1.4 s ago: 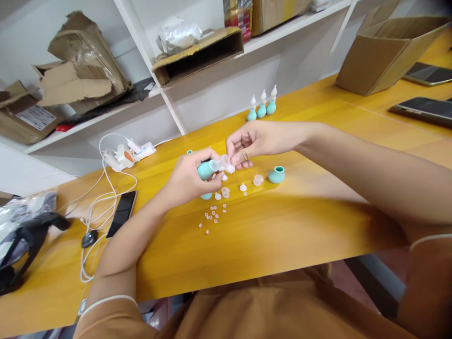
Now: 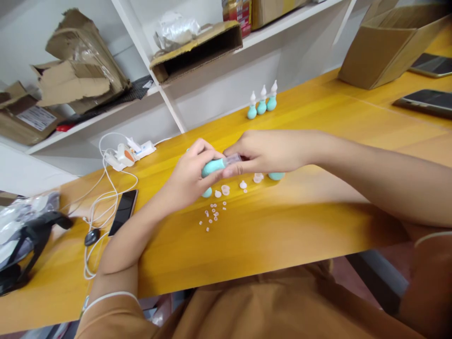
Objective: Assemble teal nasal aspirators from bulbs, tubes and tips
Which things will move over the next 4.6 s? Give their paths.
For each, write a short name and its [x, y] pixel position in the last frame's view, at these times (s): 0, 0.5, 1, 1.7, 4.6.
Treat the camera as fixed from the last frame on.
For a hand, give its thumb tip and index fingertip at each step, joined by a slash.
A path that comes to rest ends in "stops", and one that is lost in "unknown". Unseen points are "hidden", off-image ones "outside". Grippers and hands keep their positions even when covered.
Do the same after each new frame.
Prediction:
teal aspirator bulb: [212, 169] [228, 159] [231, 161] [237, 169] [235, 169]
clear aspirator tube: [232, 160] [248, 141] [258, 154] [264, 163] hidden
white aspirator tip: [253, 96] [253, 96] [253, 96] [253, 96] [248, 162]
left hand: [226, 169]/[224, 165] [251, 163]/[240, 131] [233, 163]/[238, 153] [236, 167]/[242, 163] [229, 202]/[223, 212]
right hand: [218, 178]/[240, 171] [223, 154]/[258, 158] [257, 143]/[278, 142] [259, 166]/[280, 157] [247, 168]/[256, 168]

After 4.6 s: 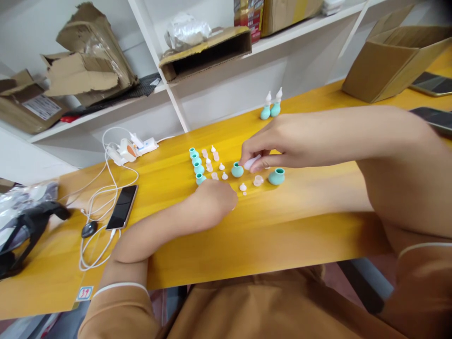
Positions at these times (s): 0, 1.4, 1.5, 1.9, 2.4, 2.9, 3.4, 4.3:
teal aspirator bulb: hidden [199, 149] [200, 151] [207, 182] hidden hidden [206, 157] [229, 151]
clear aspirator tube: hidden [217, 141] [220, 144] [220, 184] [223, 176] [226, 170] [218, 150] hidden
white aspirator tip: [251, 164] [232, 157] [231, 159] [240, 164] [262, 154] hidden hidden hidden
left hand: [229, 202]/[223, 211] [236, 159]/[216, 154] [231, 159]/[218, 157] [212, 190]/[208, 193] [221, 207]/[221, 217] [219, 176]/[214, 181] [213, 159]/[213, 158] [242, 159]/[229, 139]
right hand: [250, 170]/[259, 170] [236, 167]/[232, 159] [235, 169]/[229, 162] [244, 171]/[242, 164] [265, 156]/[270, 157] [264, 149]/[265, 148] unknown

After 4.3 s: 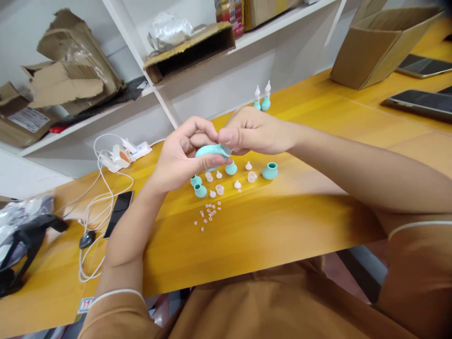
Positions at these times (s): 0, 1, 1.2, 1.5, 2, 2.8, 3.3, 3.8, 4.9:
teal aspirator bulb: [212, 153] [224, 155] stops
teal aspirator bulb: [257, 105] [257, 105] [256, 107] [254, 109] [203, 122] [180, 154] hidden hidden [199, 202]
clear aspirator tube: [257, 98] [257, 98] [252, 100] [240, 104] [219, 111] [211, 153] hidden hidden [212, 202]
white aspirator tip: [257, 90] [257, 90] [253, 92] [243, 95] [226, 101] [238, 149] [248, 188] [251, 182] hidden
left hand: [227, 159]/[215, 139] [224, 155]/[226, 150] [225, 154]/[226, 149] [220, 145]/[222, 143] [216, 122]/[210, 117] [228, 168]/[220, 152] unknown
right hand: [221, 124]/[245, 143] [237, 146]/[253, 140] unknown

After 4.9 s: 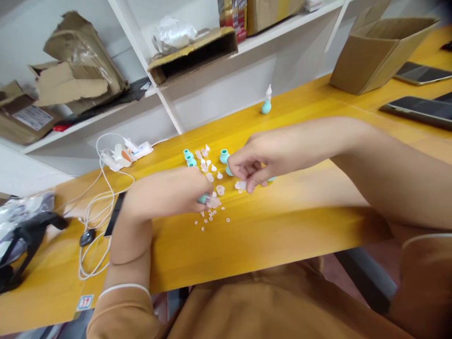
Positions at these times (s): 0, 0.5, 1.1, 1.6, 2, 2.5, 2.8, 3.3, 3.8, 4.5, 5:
teal aspirator bulb: [203, 199] [204, 173] [206, 145] [218, 145] [223, 138] [237, 130] [235, 125] [218, 144] [224, 149] stops
clear aspirator tube: [213, 202] [215, 172] [217, 141] [216, 135] [224, 126] [240, 111] [255, 95] [250, 137] stops
left hand: [210, 204]/[203, 206] [221, 205]/[218, 213] [213, 149]/[215, 151] [216, 142]/[217, 137] [224, 140]/[229, 122] [238, 131]/[237, 99] [234, 125]/[230, 99] [216, 143]/[222, 136] [221, 145]/[224, 146] [222, 148]/[231, 142] [212, 135]/[215, 121]
right hand: [245, 193]/[248, 185] [258, 190]/[262, 187] [242, 139]/[242, 141] [241, 139]/[237, 141] [221, 131]/[233, 135] [224, 109]/[242, 124] [242, 77]/[252, 107] [247, 137]/[256, 137] [252, 146]/[252, 140] [288, 96]/[277, 89] [270, 110]/[269, 98]

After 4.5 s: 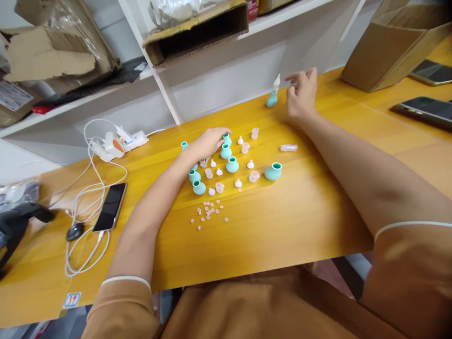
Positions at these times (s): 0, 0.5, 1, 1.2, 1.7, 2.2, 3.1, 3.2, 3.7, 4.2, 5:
teal aspirator bulb: [272, 100] [271, 99] [268, 89] [236, 92] [198, 121] [217, 120] [229, 141] [223, 155] [212, 156] [202, 157] [203, 178]
clear aspirator tube: [275, 89] [274, 83] [272, 76] [240, 77] [237, 80] [227, 88] [247, 135] [241, 156] [232, 153] [225, 151] [222, 175]
white aspirator tip: [278, 81] [277, 81] [275, 66] [242, 64] [204, 66] [232, 63] [263, 123] [278, 130] [318, 112] [266, 121] [245, 137]
left hand: [222, 141]/[232, 136] [212, 127]/[216, 111] [204, 107]/[203, 95] [212, 101]/[209, 84] [219, 77]/[224, 98] [229, 59]/[238, 108] [256, 159]/[238, 155] [248, 177]/[232, 175] [221, 204]/[215, 209] [225, 170]/[214, 171] [217, 184]/[217, 190]
right hand: [297, 87]/[285, 79] [275, 102]/[275, 89] [266, 101]/[263, 82] [245, 113]/[233, 85] [221, 144]/[194, 111] [246, 83]/[289, 100] [245, 105]/[257, 134] [249, 104]/[272, 131] [266, 83]/[278, 121] [238, 102]/[259, 129] [229, 116]/[255, 136]

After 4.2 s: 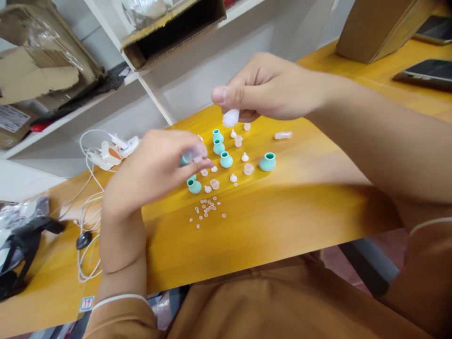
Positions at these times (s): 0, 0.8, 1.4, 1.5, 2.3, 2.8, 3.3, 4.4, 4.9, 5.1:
teal aspirator bulb: [186, 158] [192, 179] [204, 153] [206, 150] [215, 130] stops
clear aspirator tube: [198, 153] [205, 175] [214, 196] [205, 135] [210, 125] [212, 121] hidden [242, 112] stops
white aspirator tip: [231, 118] [212, 137] [235, 103] [234, 104] [231, 134] stops
left hand: [211, 169]/[202, 171] [206, 184]/[206, 190] [214, 189]/[205, 190] [211, 160]/[202, 165] [214, 122]/[212, 125] [210, 131]/[210, 130] [211, 134]/[210, 129] [164, 114]/[168, 121] [162, 137]/[165, 136] [158, 132]/[160, 132]
right hand: [209, 99]/[238, 124] [198, 116]/[236, 132] [225, 97]/[242, 105] [228, 100]/[237, 108] [205, 112]/[221, 118] [207, 126]/[220, 126] [207, 125]/[220, 130] [237, 119]/[250, 119] [265, 76]/[270, 96] [290, 52]/[269, 88]

